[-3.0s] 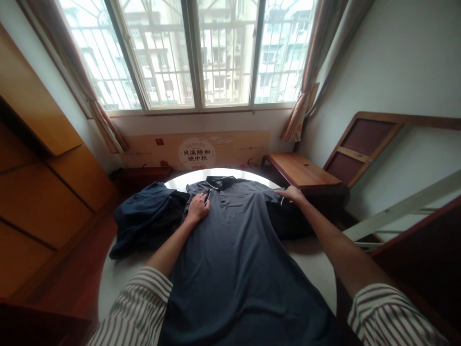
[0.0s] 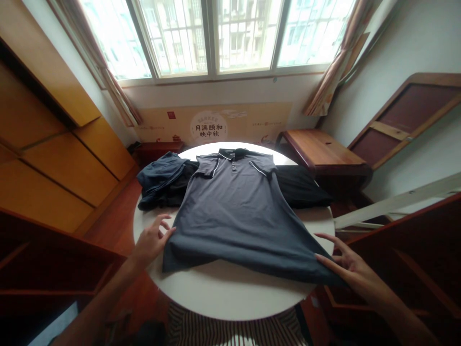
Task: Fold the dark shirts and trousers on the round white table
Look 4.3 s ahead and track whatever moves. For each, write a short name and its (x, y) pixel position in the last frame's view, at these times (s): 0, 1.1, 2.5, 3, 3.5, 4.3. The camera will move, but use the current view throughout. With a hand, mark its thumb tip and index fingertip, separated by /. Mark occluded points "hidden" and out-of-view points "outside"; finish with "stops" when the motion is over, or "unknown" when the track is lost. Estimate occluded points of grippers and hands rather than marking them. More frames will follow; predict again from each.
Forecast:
left hand: (175, 227)/(170, 219) (207, 174)/(213, 176) (205, 157)/(202, 156) (215, 159)/(214, 159) unknown
right hand: (317, 254)/(314, 230) (269, 168)/(266, 170) (249, 157)/(247, 155) (247, 159)/(246, 159) (246, 157)/(246, 160) (306, 284)/(302, 255)

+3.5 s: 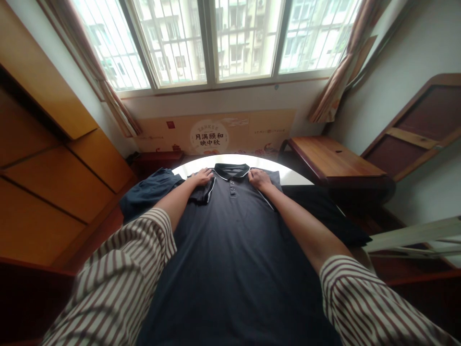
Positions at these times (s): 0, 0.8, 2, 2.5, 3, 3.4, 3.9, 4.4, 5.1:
dark grey polo shirt: (233, 245) (234, 268) (234, 279) (236, 286) (245, 233) (238, 207) (238, 212) stops
right hand: (249, 173)/(249, 176) outside/(338, 336) unknown

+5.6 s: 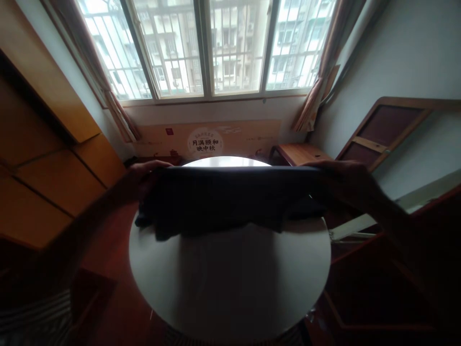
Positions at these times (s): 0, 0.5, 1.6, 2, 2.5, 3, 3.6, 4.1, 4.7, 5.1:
dark grey polo shirt: (234, 195) (223, 236) (224, 234) (223, 236) (223, 234) (216, 152) (229, 237) stops
left hand: (164, 176)/(172, 169) (184, 195)/(182, 197) (192, 241)/(198, 227) (184, 197)/(179, 189) (185, 200)/(182, 198) (157, 136)/(149, 136) (155, 282)/(169, 277) (187, 197)/(184, 194) (179, 194)/(176, 197) (184, 194)/(186, 191)

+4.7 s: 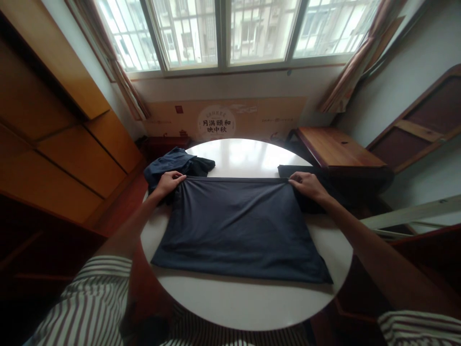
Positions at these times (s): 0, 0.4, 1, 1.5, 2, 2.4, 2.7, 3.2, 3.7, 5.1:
left hand: (188, 177)/(185, 179) (193, 177)/(195, 174) (229, 209)/(235, 197) (217, 231)/(220, 211) (190, 214)/(193, 199) (202, 221)/(209, 216) (235, 188)/(233, 180) (242, 189)/(232, 187) (239, 186)/(231, 187) (253, 289)/(251, 262)
right hand: (288, 181)/(289, 182) (251, 207)/(249, 202) (245, 231)/(236, 215) (255, 194)/(257, 183) (262, 245)/(255, 223) (296, 241)/(295, 228) (238, 292)/(233, 268) (230, 262)/(224, 250) (233, 257)/(228, 248) (285, 199)/(288, 206)

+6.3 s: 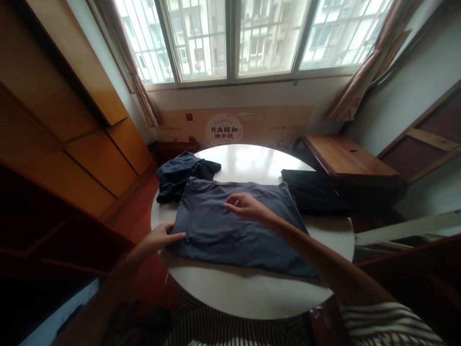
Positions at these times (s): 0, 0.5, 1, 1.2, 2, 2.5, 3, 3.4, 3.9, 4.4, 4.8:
dark grey polo shirt: (239, 225) (248, 224) (250, 224) (257, 225) (272, 225) (275, 230) (275, 230) (273, 230) (257, 245) (254, 248) (249, 211)
left hand: (188, 234)/(186, 230) (200, 235)/(194, 222) (196, 230)/(202, 225) (229, 234)/(237, 220) (303, 275)/(306, 264) (267, 204)/(269, 195) (271, 198)/(281, 195) (235, 245)/(255, 256) (220, 269)/(237, 275) (231, 203)/(222, 190) (229, 181)/(226, 170)

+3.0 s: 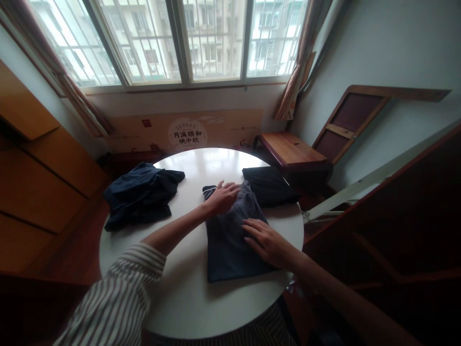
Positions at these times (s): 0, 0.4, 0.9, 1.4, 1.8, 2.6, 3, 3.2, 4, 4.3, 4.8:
dark grey polo shirt: (239, 231) (238, 231) (223, 252) (224, 253) (216, 216) (213, 213) (213, 213) (213, 213) (213, 213) (214, 214) (212, 223)
left hand: (235, 198)/(243, 194) (205, 256)/(225, 262) (190, 289)/(208, 290) (198, 212)/(188, 199) (194, 188)/(189, 177) (208, 189)/(212, 183) (207, 186)/(211, 184) (207, 187)/(212, 184) (205, 182)/(209, 180) (192, 255)/(202, 241) (180, 226)/(186, 221)
right hand: (248, 244)/(240, 228) (286, 261)/(264, 254) (274, 295)/(255, 286) (235, 209)/(236, 194) (218, 188)/(218, 181) (223, 254)/(207, 232) (195, 226)/(184, 213) (192, 263)/(177, 241) (212, 274)/(192, 251) (254, 240)/(236, 233) (245, 226)/(241, 214)

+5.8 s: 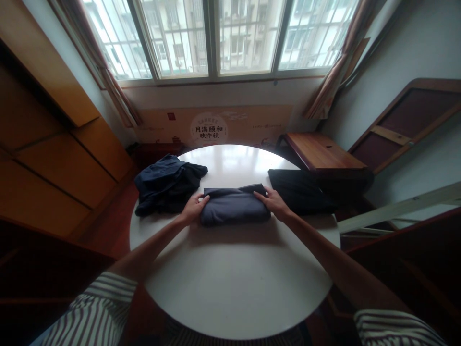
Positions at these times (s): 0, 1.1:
left hand: (214, 196)/(211, 198) (208, 228)/(215, 213)
right hand: (252, 193)/(253, 193) (255, 224)/(243, 208)

